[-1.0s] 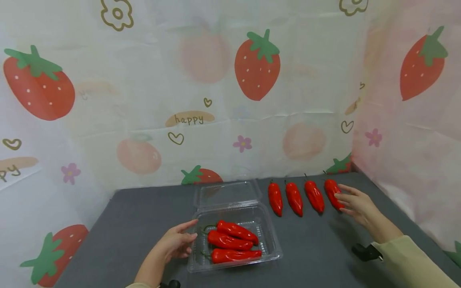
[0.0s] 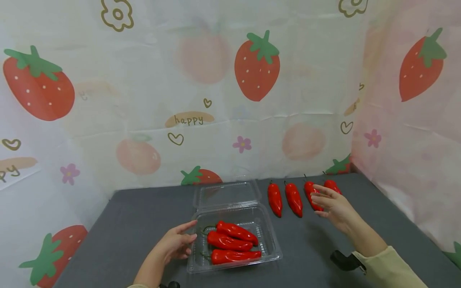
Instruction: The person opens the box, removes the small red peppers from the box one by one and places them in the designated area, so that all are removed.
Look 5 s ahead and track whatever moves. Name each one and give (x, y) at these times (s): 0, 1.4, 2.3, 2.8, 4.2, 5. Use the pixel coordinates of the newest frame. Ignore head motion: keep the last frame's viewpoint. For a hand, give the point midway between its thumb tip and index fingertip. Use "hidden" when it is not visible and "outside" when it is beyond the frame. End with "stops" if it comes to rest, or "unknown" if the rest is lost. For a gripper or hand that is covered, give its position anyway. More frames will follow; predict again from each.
red pepper: (237, 231) (237, 231) (237, 231) (237, 231) (235, 229) (241, 215)
right hand: (304, 187) (278, 198) (254, 209) (241, 212) (230, 223) (236, 208)

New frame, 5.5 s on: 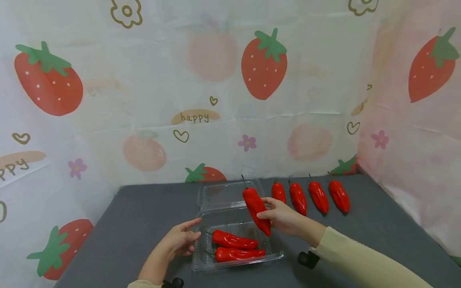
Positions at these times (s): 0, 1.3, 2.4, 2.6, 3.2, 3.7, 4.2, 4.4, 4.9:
red pepper: (257, 210) (293, 219) (298, 239) (297, 241) stops
right hand: (253, 202) (281, 200) (282, 216) (282, 217) (282, 222) (281, 223) (281, 224) (281, 224) (283, 218)

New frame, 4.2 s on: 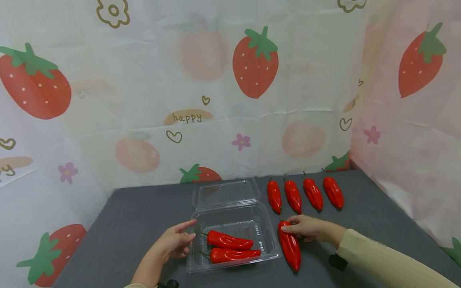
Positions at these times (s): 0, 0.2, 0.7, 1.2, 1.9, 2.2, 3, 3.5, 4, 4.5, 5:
right hand: (276, 222) (276, 222) (278, 216) (275, 205) (260, 202) (251, 204) (231, 223) (225, 233) (226, 234) (226, 234) (229, 237)

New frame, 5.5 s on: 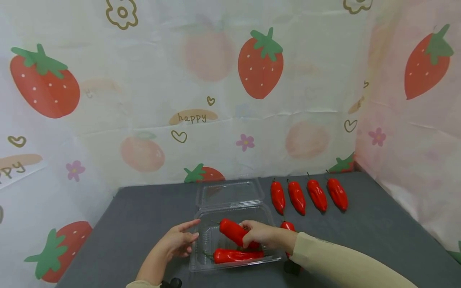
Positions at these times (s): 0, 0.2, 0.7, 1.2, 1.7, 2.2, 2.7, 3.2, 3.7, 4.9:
red pepper: (238, 234) (241, 226) (252, 218) (261, 217) (267, 213) (276, 215) (288, 214) (299, 216) (309, 221) (317, 241)
right hand: (238, 232) (238, 225) (242, 209) (251, 203) (258, 200) (266, 200) (277, 199) (288, 199) (296, 205) (303, 227)

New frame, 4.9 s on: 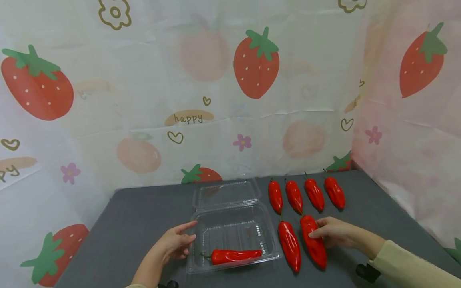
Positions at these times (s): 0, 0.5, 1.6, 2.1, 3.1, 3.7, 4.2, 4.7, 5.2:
right hand: (301, 227) (302, 230) (307, 227) (308, 219) (290, 211) (276, 209) (262, 212) (248, 219) (239, 227)

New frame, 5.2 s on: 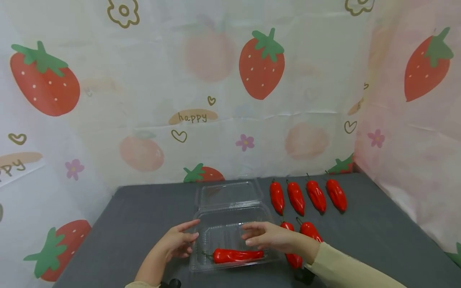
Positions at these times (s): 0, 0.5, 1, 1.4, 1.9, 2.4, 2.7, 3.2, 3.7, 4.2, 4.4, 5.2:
red pepper: (237, 256) (237, 256) (236, 256) (235, 256) (237, 253) (239, 247) (244, 239) (255, 229) (268, 220) (281, 213) (285, 213) (306, 212)
right hand: (241, 227) (236, 236) (233, 241) (231, 243) (231, 244) (233, 239) (235, 229) (245, 220) (257, 209) (271, 202) (275, 201) (298, 198)

